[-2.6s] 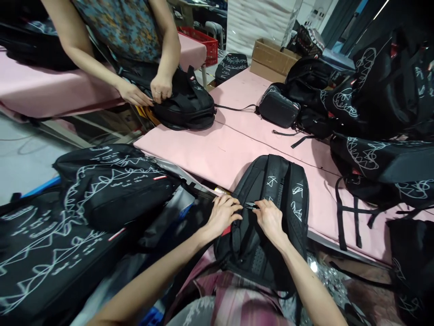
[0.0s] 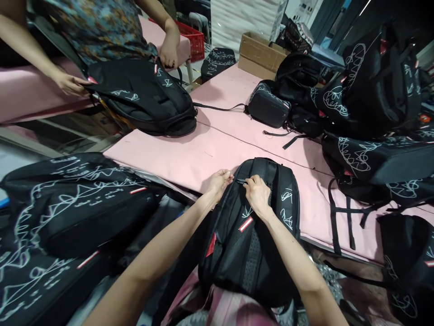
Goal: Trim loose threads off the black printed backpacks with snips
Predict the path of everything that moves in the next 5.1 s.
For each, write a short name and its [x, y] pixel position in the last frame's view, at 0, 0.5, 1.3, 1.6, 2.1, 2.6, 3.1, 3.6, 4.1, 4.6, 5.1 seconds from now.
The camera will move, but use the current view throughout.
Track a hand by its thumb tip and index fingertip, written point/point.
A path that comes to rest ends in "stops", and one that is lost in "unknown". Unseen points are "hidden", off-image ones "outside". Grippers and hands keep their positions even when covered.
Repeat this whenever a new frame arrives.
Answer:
black printed backpack: [252, 234] [250, 233] [254, 235] [258, 240] [267, 216] [269, 200] [270, 197] [269, 197] [269, 199] [272, 200] [273, 206]
thread snips: [242, 182] [240, 182] [310, 211] [309, 228] [324, 197] [317, 195] [291, 176] [290, 168] [289, 168] [299, 188] [320, 216]
left hand: [232, 171]/[229, 173] [233, 171]/[230, 173] [180, 199]/[180, 193] [249, 192]/[252, 185] [274, 156]/[276, 154] [289, 165]/[290, 165] [284, 161]/[284, 165] [284, 157]/[282, 159] [280, 149]/[279, 153] [308, 171]/[308, 174] [309, 167]/[297, 167]
right hand: [245, 184]/[245, 182] [243, 183]/[244, 182] [303, 212]/[303, 205] [302, 226]/[296, 223] [313, 192]/[309, 192] [308, 190]/[303, 190] [295, 179]/[290, 171] [288, 169]/[289, 168] [290, 169]/[289, 168] [308, 187]/[303, 179] [313, 210]/[304, 211]

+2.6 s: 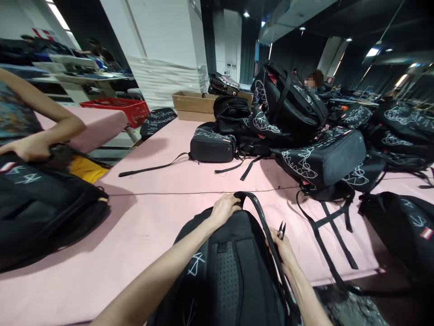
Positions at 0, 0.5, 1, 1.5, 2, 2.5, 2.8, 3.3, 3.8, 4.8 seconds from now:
black printed backpack: [224, 276] [223, 272] [225, 269] [227, 270] [223, 280] [230, 284] [238, 301] [238, 303] [238, 298] outside
thread snips: [281, 232] [240, 225] [242, 210] [241, 210] [254, 239] [296, 259] [311, 279] [314, 279] [317, 278] outside
left hand: [240, 207]/[242, 205] [233, 204]/[235, 208] [230, 200]/[229, 203] [224, 192]/[226, 195] [259, 208]/[262, 209] [262, 198]/[250, 205] [262, 199]/[251, 205] [264, 200]/[252, 204] [260, 197]/[249, 204] [293, 302]/[277, 307]
right hand: [269, 231]/[266, 231] [246, 227]/[238, 218] [240, 212]/[242, 209] [242, 211]/[242, 210] [264, 231]/[254, 223] [284, 257]/[278, 260] [299, 275]/[294, 284] [301, 275]/[298, 283] [303, 272]/[302, 282] outside

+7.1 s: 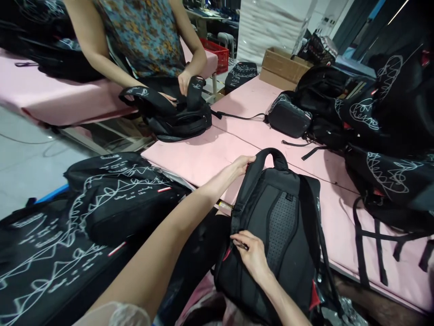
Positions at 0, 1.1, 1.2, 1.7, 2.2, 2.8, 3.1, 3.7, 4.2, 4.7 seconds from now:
black printed backpack: [273, 237] [269, 249] [269, 252] [270, 250] [271, 251] [271, 252] [273, 249] [283, 257] [297, 270] [281, 256]
thread snips: [241, 245] [252, 222] [257, 221] [250, 234] [250, 233] [258, 232] [280, 239] [378, 289] [382, 283] [351, 293]
left hand: [253, 159]/[258, 161] [241, 226]/[242, 225] [239, 228]/[241, 226] [242, 230]/[243, 231] [241, 230]/[243, 232] [242, 233]/[244, 234] [225, 222]/[231, 222] [233, 224]/[231, 217] [267, 257]/[275, 256] [258, 179]/[262, 176]
right hand: [239, 241]/[230, 237] [245, 219]/[244, 221] [247, 223]/[251, 216] [255, 239]/[252, 236] [252, 236]/[249, 233] [257, 233]/[255, 230] [277, 243]/[278, 237] [355, 279]/[355, 282] [359, 267]/[368, 284] [346, 291]/[343, 277]

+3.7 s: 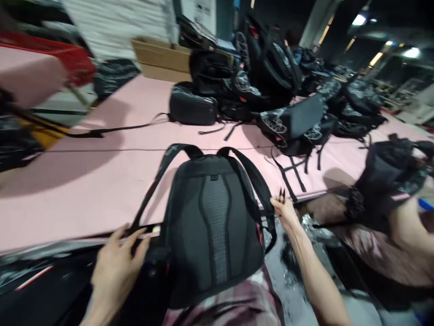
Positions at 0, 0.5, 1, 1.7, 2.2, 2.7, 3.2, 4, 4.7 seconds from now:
black printed backpack: [216, 225] [226, 226] [219, 226] [215, 212] [215, 210] [214, 207] [215, 206] [215, 204] [210, 208]
thread snips: [282, 197] [285, 192] [275, 211] [222, 172] [220, 173] [212, 172] [213, 172] [211, 169] [200, 172]
left hand: [150, 235]/[150, 230] [195, 236]/[202, 230] [169, 176]/[175, 171] [191, 172]/[194, 175] [193, 172]/[195, 176] unknown
right hand: [269, 201]/[272, 203] [271, 192]/[280, 198] [273, 213]/[269, 205] [227, 171]/[217, 168] [226, 172]/[217, 170] [218, 171]/[209, 170] [215, 173]/[211, 168] [210, 171]/[211, 164] [201, 171]/[201, 170]

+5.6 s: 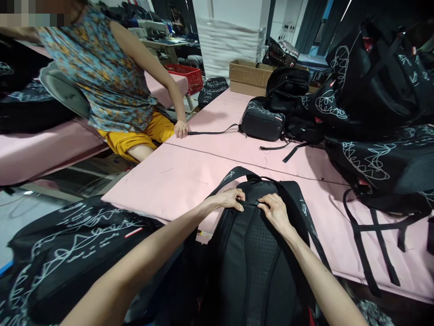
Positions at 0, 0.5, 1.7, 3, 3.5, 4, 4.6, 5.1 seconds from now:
black printed backpack: [256, 259] [256, 259] [261, 289] [261, 283] [260, 278] [261, 282] [260, 286] [258, 285]
thread snips: [256, 205] [250, 202] [274, 258] [270, 251] [265, 248] [272, 247] [271, 245] [271, 236]
left hand: [242, 210]/[241, 205] [242, 210]/[241, 205] [273, 216]/[263, 210] [256, 248]/[256, 251] [255, 246]/[256, 250] [262, 242]/[265, 238] [261, 233]/[261, 238] [263, 233]/[263, 242]
right hand: [258, 204]/[257, 203] [252, 204]/[251, 203] [281, 245]/[284, 249] [273, 248]/[273, 243] [270, 244]/[270, 245] [277, 231]/[275, 232] [273, 240]/[274, 239] [278, 231]/[277, 230]

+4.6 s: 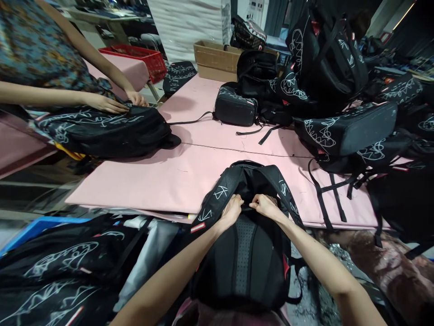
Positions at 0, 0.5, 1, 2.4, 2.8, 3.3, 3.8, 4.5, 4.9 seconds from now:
black printed backpack: [243, 239] [241, 238] [241, 240] [244, 239] [244, 238] [243, 237] [245, 232] [244, 228] [242, 230]
thread snips: [250, 208] [249, 202] [258, 214] [257, 195] [256, 196] [254, 196] [277, 197] [295, 289] [295, 288]
left hand: [240, 201]/[242, 205] [241, 199]/[243, 207] [245, 196]/[247, 198] [245, 196]/[245, 190] [244, 196]/[245, 190] [243, 189]/[245, 188] [245, 200]/[250, 190] [215, 298]/[224, 272] [278, 242]/[277, 235]
right hand: [251, 204]/[252, 204] [255, 196]/[254, 196] [268, 213]/[259, 212] [257, 196]/[258, 193] [255, 195]/[258, 194] [258, 189]/[259, 189] [277, 201]/[276, 197] [287, 281]/[290, 282] [288, 283]/[290, 283]

